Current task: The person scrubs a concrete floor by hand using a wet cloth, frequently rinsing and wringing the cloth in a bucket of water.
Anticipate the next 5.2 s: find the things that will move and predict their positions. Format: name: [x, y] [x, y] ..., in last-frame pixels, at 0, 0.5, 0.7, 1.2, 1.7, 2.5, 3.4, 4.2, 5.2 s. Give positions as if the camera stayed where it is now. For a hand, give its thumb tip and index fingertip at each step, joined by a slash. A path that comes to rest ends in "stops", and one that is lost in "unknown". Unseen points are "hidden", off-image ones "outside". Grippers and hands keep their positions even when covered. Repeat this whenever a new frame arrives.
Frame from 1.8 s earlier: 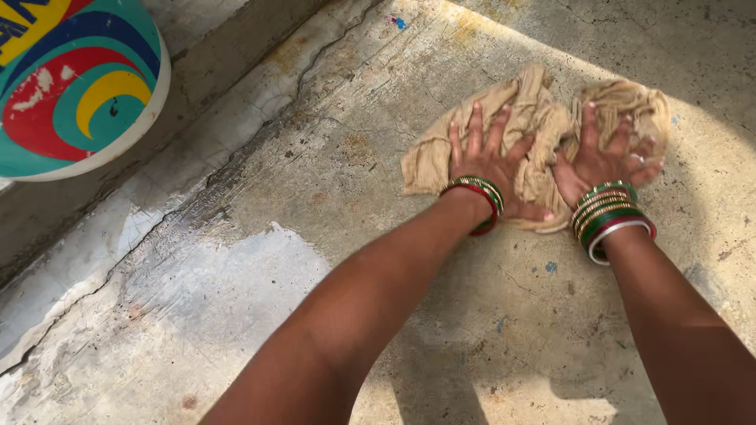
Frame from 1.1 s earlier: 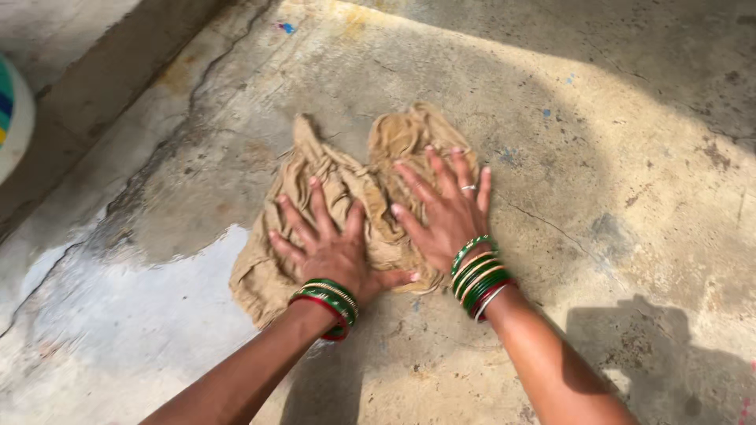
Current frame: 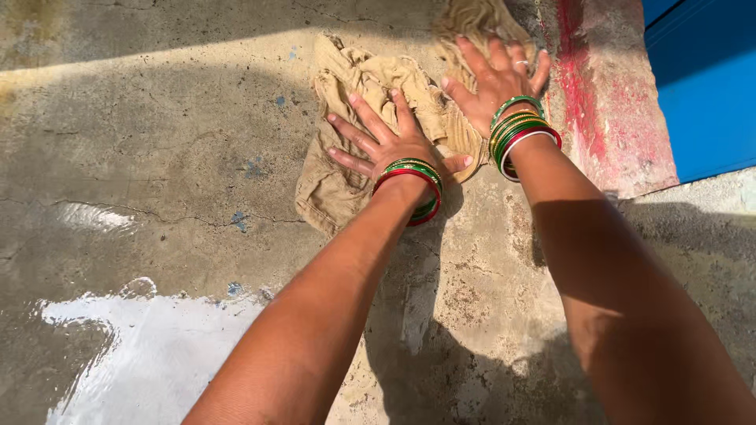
tan cleaning cloth: [413, 118] [508, 306] [481, 367] [310, 291] [277, 396] [355, 240] outside outside outside
left hand: [469, 167]/[392, 88] outside/[520, 322] outside/[471, 394] [357, 415]/[318, 286] outside/[267, 403] [329, 334]/[323, 257] outside outside outside
right hand: [446, 92]/[459, 43] [529, 354]/[572, 300] [479, 415]/[538, 380] [361, 313]/[361, 254] outside/[328, 377] [394, 201]/[451, 168] outside outside/[54, 356] outside

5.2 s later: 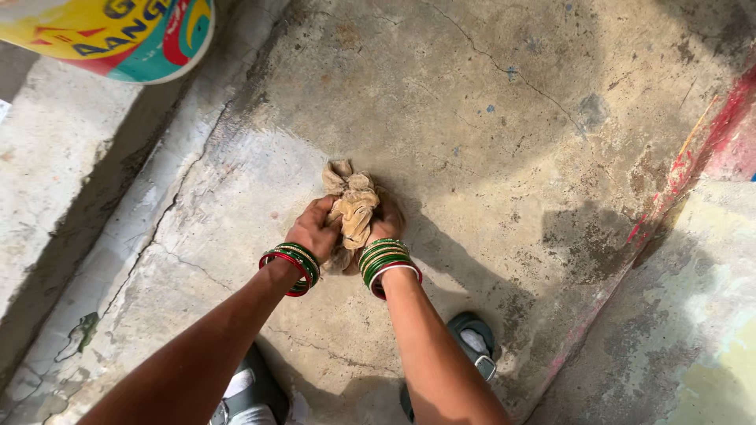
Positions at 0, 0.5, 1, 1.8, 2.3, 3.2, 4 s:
tan cleaning cloth: [352, 209] outside outside outside outside [419, 327] [434, 318]
colorful paint bucket: [118, 35] [118, 35] [153, 19] [376, 227] [476, 403] stops
left hand: [340, 218]/[343, 199] outside unknown
right hand: [361, 213]/[382, 190] outside outside [445, 338]/[489, 276] outside/[562, 407] [464, 394]/[483, 349] [535, 385]/[488, 341]

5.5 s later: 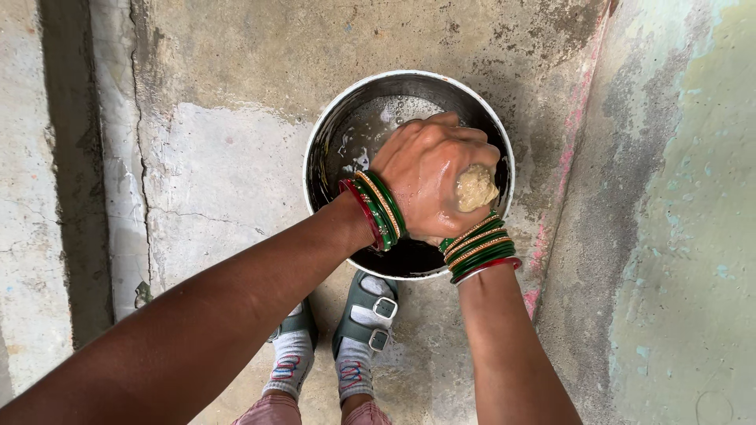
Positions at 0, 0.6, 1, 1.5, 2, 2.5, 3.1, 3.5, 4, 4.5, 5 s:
tan cleaning cloth: [472, 187] [337, 194] [298, 213] [93, 339] [60, 335] [312, 80] [434, 32] outside [338, 18] outside outside
colorful paint bucket: [408, 175] [404, 176] [375, 181] [160, 292] [156, 316] stops
left hand: [482, 208]/[485, 171] [299, 144]/[273, 148] [243, 172]/[267, 190] outside/[8, 359] outside outside/[126, 33] [420, 94]/[378, 92] outside [364, 25]/outside outside [233, 15]/outside
right hand: [440, 167]/[427, 158] [475, 149]/[514, 106] [456, 155]/[459, 138] [205, 265]/[199, 244] [120, 330]/[59, 264] outside [508, 71]/[505, 62] outside [379, 22]/outside outside outside

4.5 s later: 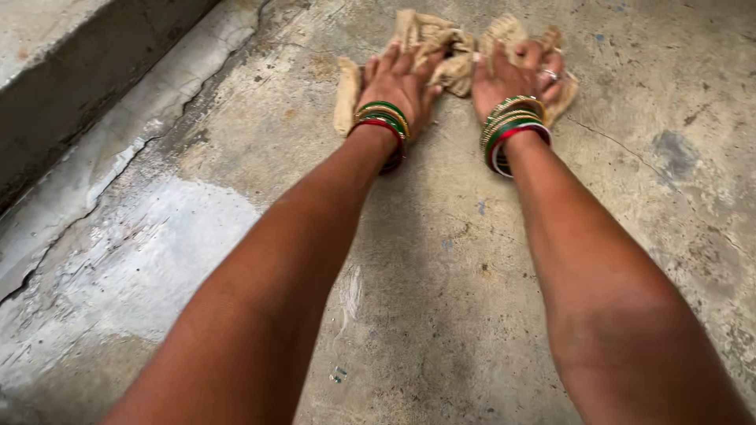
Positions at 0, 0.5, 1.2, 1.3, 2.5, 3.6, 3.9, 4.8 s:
tan cleaning cloth: [455, 65] [300, 140] [118, 272] [263, 290] [626, 348] outside [501, 361] [330, 358]
left hand: [438, 91]/[436, 51] [299, 182]/[284, 140] [124, 292]/[98, 264] [261, 322]/[245, 282] [626, 421]/[623, 360] outside [476, 402]/[492, 348] [315, 417]/[324, 384]
right hand: [482, 68]/[498, 54] [353, 155]/[342, 121] [167, 312]/[148, 279] [300, 352]/[300, 309] [650, 383]/[688, 335] outside [503, 405]/[528, 378] [338, 412]/[359, 378]

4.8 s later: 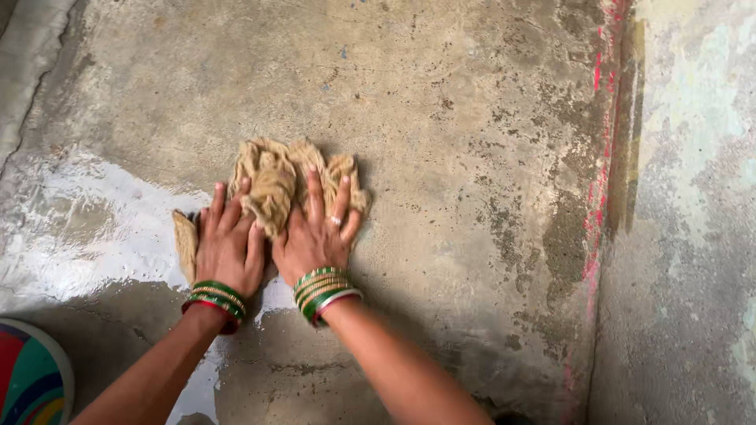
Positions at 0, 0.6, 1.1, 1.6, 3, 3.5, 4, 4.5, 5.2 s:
tan cleaning cloth: [272, 195] [329, 88] [140, 216] outside [367, 263] [359, 157] [405, 346] [496, 216] [429, 367]
left hand: [269, 227]/[274, 215] [316, 122]/[319, 98] [161, 231]/[135, 210] [3, 202]/outside [334, 279]/[367, 251] [356, 163]/[348, 121] [397, 395]/[390, 339] [517, 253]/[495, 201] [405, 393]/[426, 361]
right hand: [292, 233]/[304, 211] [364, 98]/[354, 60] [210, 212]/[183, 182] unknown

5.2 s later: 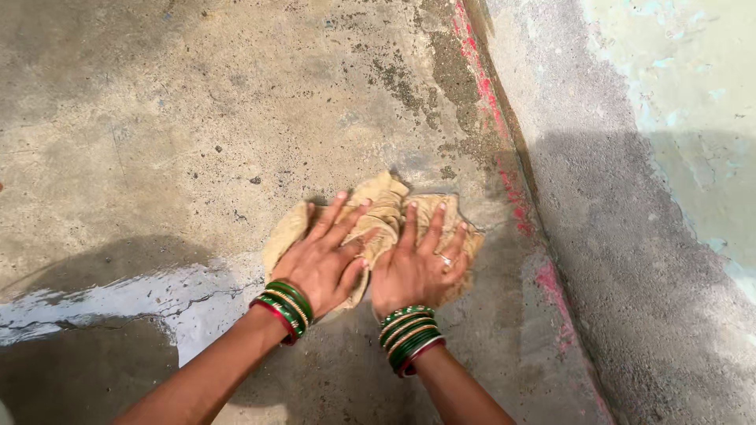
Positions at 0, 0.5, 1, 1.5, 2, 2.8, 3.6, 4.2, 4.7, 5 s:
tan cleaning cloth: [376, 234] [261, 67] [387, 101] [38, 103] [227, 299] [313, 283] [459, 195] [259, 195] [291, 74] [333, 176]
left hand: [362, 263]/[370, 230] [260, 94]/[242, 64] [366, 130]/[376, 99] outside [229, 307]/[210, 301] [319, 291]/[297, 276] [460, 235]/[456, 203] [253, 223]/[246, 198] [273, 81]/[270, 60] [329, 218]/[333, 186]
right hand: [392, 250]/[413, 205] [280, 63]/[275, 31] [414, 96]/[428, 75] [88, 113]/[97, 81] [273, 312]/[275, 296] [349, 312]/[356, 287] [475, 226]/[493, 211] [265, 227]/[283, 210] [324, 60]/[344, 38] [357, 216]/[381, 192]

